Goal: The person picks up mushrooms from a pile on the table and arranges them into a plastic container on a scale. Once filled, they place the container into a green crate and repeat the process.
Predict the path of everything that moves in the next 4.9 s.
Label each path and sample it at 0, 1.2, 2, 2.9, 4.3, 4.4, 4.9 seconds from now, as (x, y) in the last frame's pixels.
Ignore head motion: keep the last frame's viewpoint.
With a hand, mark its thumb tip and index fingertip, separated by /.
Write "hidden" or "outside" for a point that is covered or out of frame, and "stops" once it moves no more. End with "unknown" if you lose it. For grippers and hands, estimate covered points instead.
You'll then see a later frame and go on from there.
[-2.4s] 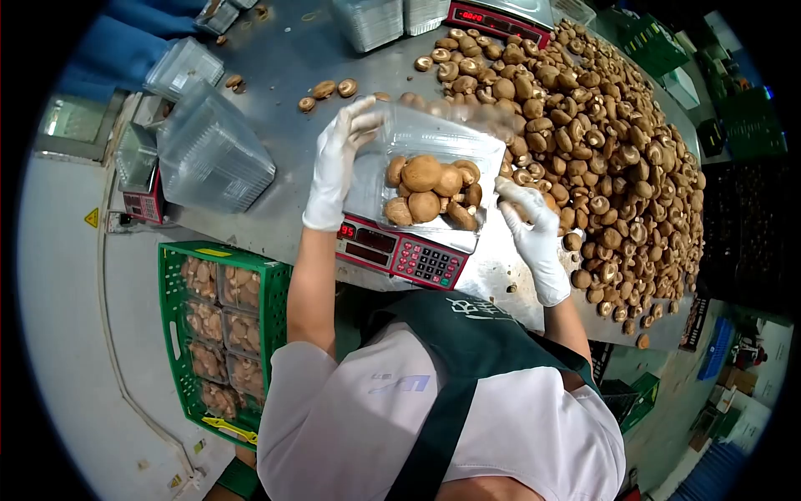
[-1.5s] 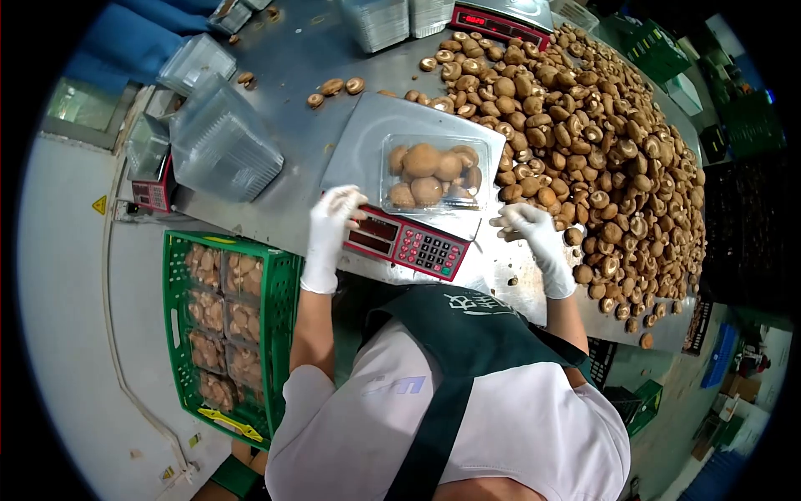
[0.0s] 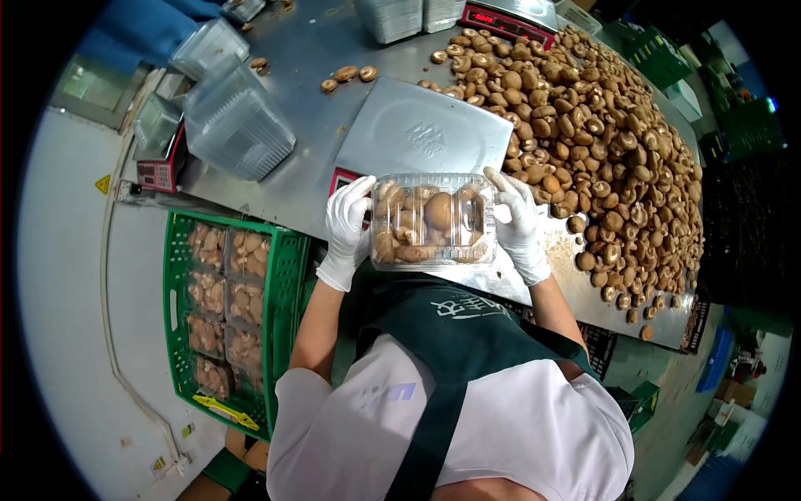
clear plastic clamshell container: (433, 222) (227, 378) hidden hidden hidden hidden hidden
clear plastic clamshell container: hidden hidden (205, 97) (201, 32) (443, 134) stops
left hand: (384, 212)/(372, 202) (215, 390)/(230, 382) (215, 147)/(199, 128) (172, 54)/(172, 48) (548, 208)/(550, 199) (549, 206)/(549, 196) (576, 232)/(585, 216)
right hand: (482, 205)/(495, 199) (374, 275)/(373, 272) (399, 258)/(403, 257) (441, 260)/(440, 260) (571, 327)/(573, 319) (582, 340)/(586, 333) (585, 266)/(592, 251)

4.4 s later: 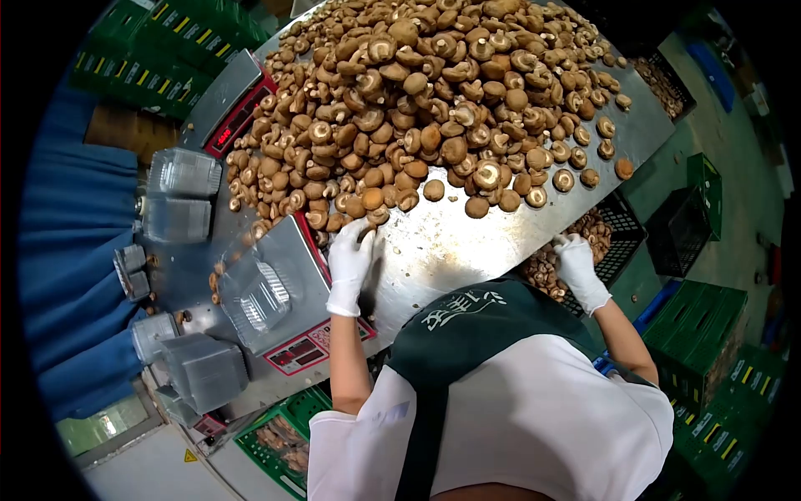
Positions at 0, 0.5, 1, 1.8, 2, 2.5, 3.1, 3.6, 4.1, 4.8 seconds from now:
left hand: (372, 234)/(366, 224) (421, 215)/(410, 196) (444, 240)/(433, 211) (423, 197)/(382, 149) (425, 198)/(393, 152) (398, 249)/(384, 229) (399, 255)/(367, 233) (405, 285)/(386, 262) (393, 220)/(356, 191) (400, 260)/(376, 239)
right hand: (557, 260)/(555, 250) (458, 235)/(450, 214) (452, 234)/(444, 214) (447, 141)/(464, 91) (428, 147)/(441, 98) (386, 240)/(370, 212) (412, 163)/(411, 136) (417, 264)/(401, 245) (420, 184)/(412, 154) (431, 226)/(417, 207)

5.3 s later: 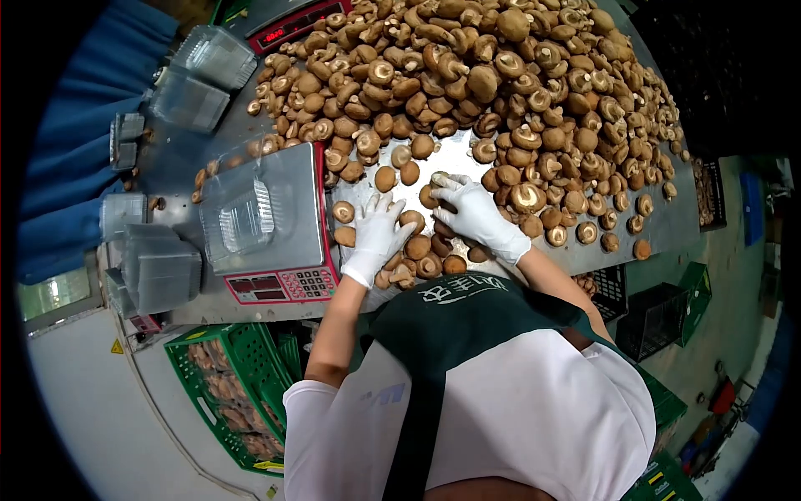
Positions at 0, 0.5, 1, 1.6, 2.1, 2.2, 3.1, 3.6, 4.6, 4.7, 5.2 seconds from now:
handful of brown mushrooms: hidden hidden hidden hidden hidden hidden (426, 222) (426, 224) (414, 211) (415, 207) (418, 201)
left hand: (410, 227)/(402, 200) (375, 251)/(358, 226) (399, 268)/(384, 234) (405, 190)/(393, 169) (396, 270)/(382, 242) (401, 265)/(391, 236) (417, 253)/(412, 230) (402, 273)/(385, 230) (415, 261)/(379, 211) (421, 254)/(386, 204) (411, 241)/(383, 190)
right hand: (439, 214)/(436, 193) (391, 160)/(388, 149) (488, 216)/(493, 206) (477, 248)/(479, 232) (455, 253)/(462, 238) (496, 254)/(504, 242) (475, 268)/(478, 235) (463, 278)/(472, 219) (444, 250)/(464, 189) (439, 240)/(463, 178) (440, 238)/(448, 173)

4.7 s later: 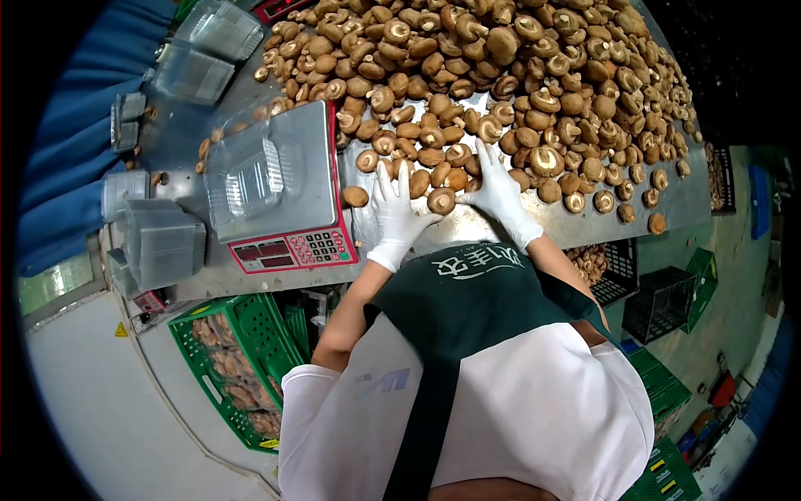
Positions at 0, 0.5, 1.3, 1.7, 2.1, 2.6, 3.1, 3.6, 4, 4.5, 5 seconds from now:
clear plastic clamshell container: (253, 180) (253, 180) (253, 180) (253, 180) (253, 180) (253, 180) (253, 180) (246, 176) (241, 179) stops
handful of brown mushrooms: (432, 168) (434, 161) (426, 163) (425, 165) (431, 186) (437, 197) (292, 151) (236, 182) stops
brown mushroom: hidden hidden hidden hidden hidden hidden hidden (289, 208) (300, 261) (302, 258) (280, 200)
left hand: (437, 216)/(402, 162) (427, 203)/(399, 148) (435, 211)/(396, 156) (440, 206)/(385, 154) (442, 222)/(401, 164) (436, 237)/(411, 174) (308, 191)/(244, 137) (228, 209)/(203, 165) (221, 199)/(203, 179) (303, 275)/(309, 255) (291, 211)/(284, 187)
right hand: (457, 201)/(481, 139) (458, 199)/(466, 133) (452, 193)/(442, 126) (441, 190)/(433, 123) (448, 214)/(433, 150) (446, 237)/(443, 167) (298, 198)/(279, 111) (263, 200)/(245, 165) (376, 143)/(379, 129) (387, 147)/(389, 139) (489, 205)/(505, 188)

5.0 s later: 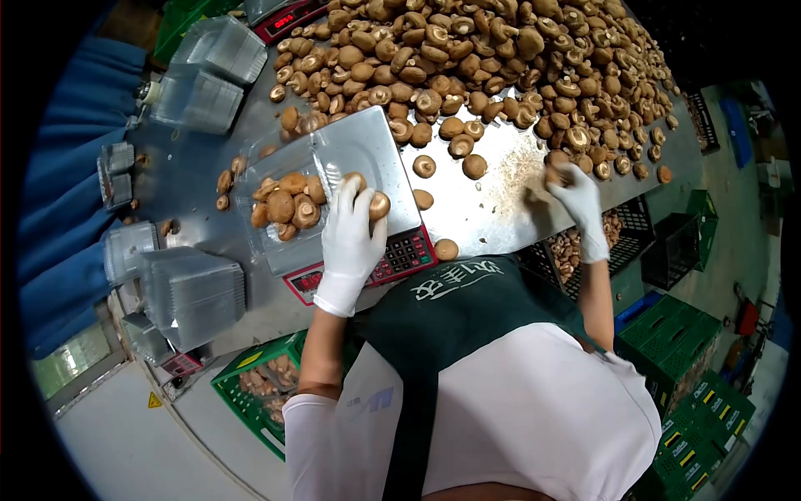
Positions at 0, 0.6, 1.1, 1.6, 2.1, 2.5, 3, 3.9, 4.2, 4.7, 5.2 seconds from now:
clear plastic clamshell container: (290, 200) (290, 200) (290, 200) (286, 201) (338, 198) (338, 198) (338, 198) (339, 190) (335, 191) (330, 205) (337, 202)
handful of brown mushrooms: (289, 204) (289, 204) (289, 204) (286, 207) (335, 205) stops
brown mushroom: (354, 184) (338, 178) hidden hidden hidden hidden hidden hidden hidden hidden hidden
brown mushroom: (377, 205) (390, 186) (249, 216) (254, 217) (303, 219) stops
left hand: (380, 218)/(373, 192) (376, 195)/(376, 173) (264, 218)/(240, 207) (232, 223)/(220, 217) (282, 227)/(261, 214) (281, 125)/(264, 109) (316, 119)/(301, 97) (251, 163)/(255, 163) (229, 163)/(243, 153) (324, 265)/(287, 232) (313, 254)/(304, 239)
right hand: (549, 184)/(555, 167) (447, 259)/(436, 242) (468, 193)/(466, 185) (466, 159)/(465, 148) (476, 159)/(476, 147) (481, 156)/(480, 141) (485, 156)/(483, 141) (475, 152)/(479, 137) (451, 147)/(449, 134) (394, 184)/(396, 165) (398, 197)/(399, 194)

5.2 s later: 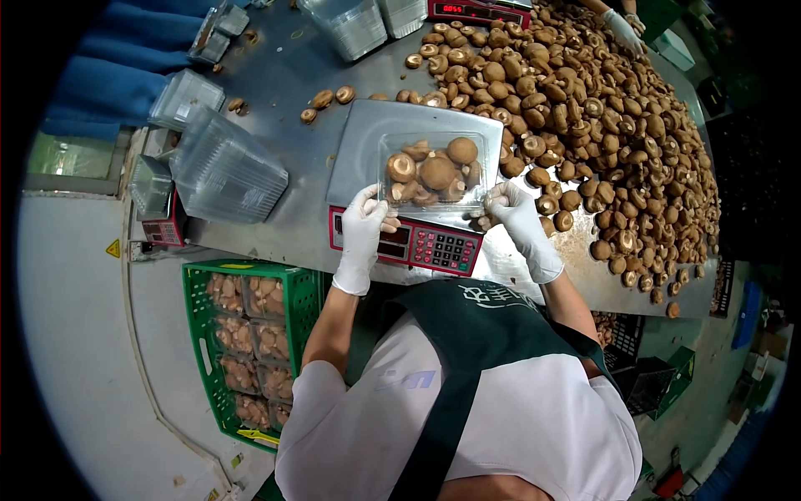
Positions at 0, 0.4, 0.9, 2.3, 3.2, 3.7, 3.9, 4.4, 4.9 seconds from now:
clear plastic clamshell container: (433, 173) (432, 170) (435, 172) (265, 374) (206, 299) hidden hidden hidden hidden
clear plastic clamshell container: hidden hidden hidden hidden (214, 153) (214, 153) (215, 152) (190, 139) (385, 161)
handful of brown mushrooms: (432, 173) (432, 171) (434, 168) (266, 374) (206, 300) hidden hidden hidden hidden
left hand: (383, 202)/(379, 186) (298, 198)/(304, 191) (398, 184)/(385, 172) (249, 387)/(252, 371) (181, 264)/(167, 277) (223, 163)/(222, 150) (216, 166)/(215, 160) (150, 133)/(151, 128) (407, 195)/(407, 186)
right hand: (486, 200)/(486, 198) (516, 188)/(511, 191) (480, 185)/(486, 183) (379, 323)/(377, 318) (407, 294)/(408, 288) (435, 287)/(436, 283) (466, 292)/(466, 287) (505, 292)/(505, 287) (544, 280)/(541, 275)

